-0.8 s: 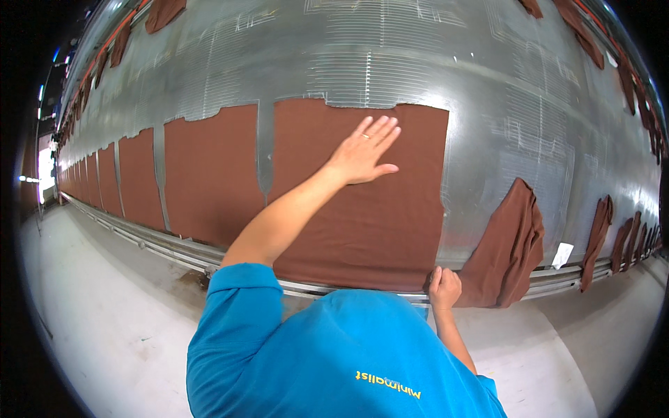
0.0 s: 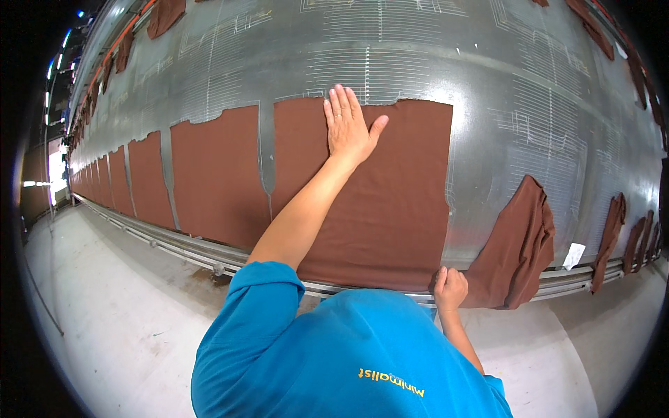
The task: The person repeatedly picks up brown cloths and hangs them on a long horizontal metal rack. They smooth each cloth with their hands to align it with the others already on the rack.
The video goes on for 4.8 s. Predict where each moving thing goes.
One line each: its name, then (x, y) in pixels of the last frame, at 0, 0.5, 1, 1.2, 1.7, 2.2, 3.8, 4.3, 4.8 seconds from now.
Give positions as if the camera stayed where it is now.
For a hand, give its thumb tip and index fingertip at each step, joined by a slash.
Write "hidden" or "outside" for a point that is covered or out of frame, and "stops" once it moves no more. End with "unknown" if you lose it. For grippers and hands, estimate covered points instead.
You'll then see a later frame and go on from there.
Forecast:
left hand: (386, 121)/(347, 91) (412, 145)/(399, 99) unknown
right hand: (443, 269)/(445, 280) (442, 270)/(444, 281) (441, 271)/(442, 282) (440, 271)/(442, 281) (444, 237)/(450, 235) (436, 191)/(439, 198) (429, 261)/(435, 268) (434, 266)/(438, 271) (378, 223)/(383, 197)

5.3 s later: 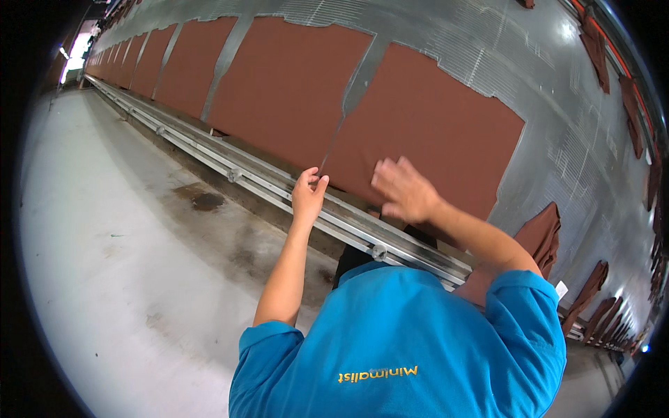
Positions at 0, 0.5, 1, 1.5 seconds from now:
left hand: (325, 177)/(316, 170) (319, 181)/(315, 183) (320, 170)/(315, 161) (436, 216)/(442, 181)
right hand: (385, 208)/(377, 178) (385, 81)/(393, 54) (370, 201)/(373, 173) (452, 287)/(454, 278)

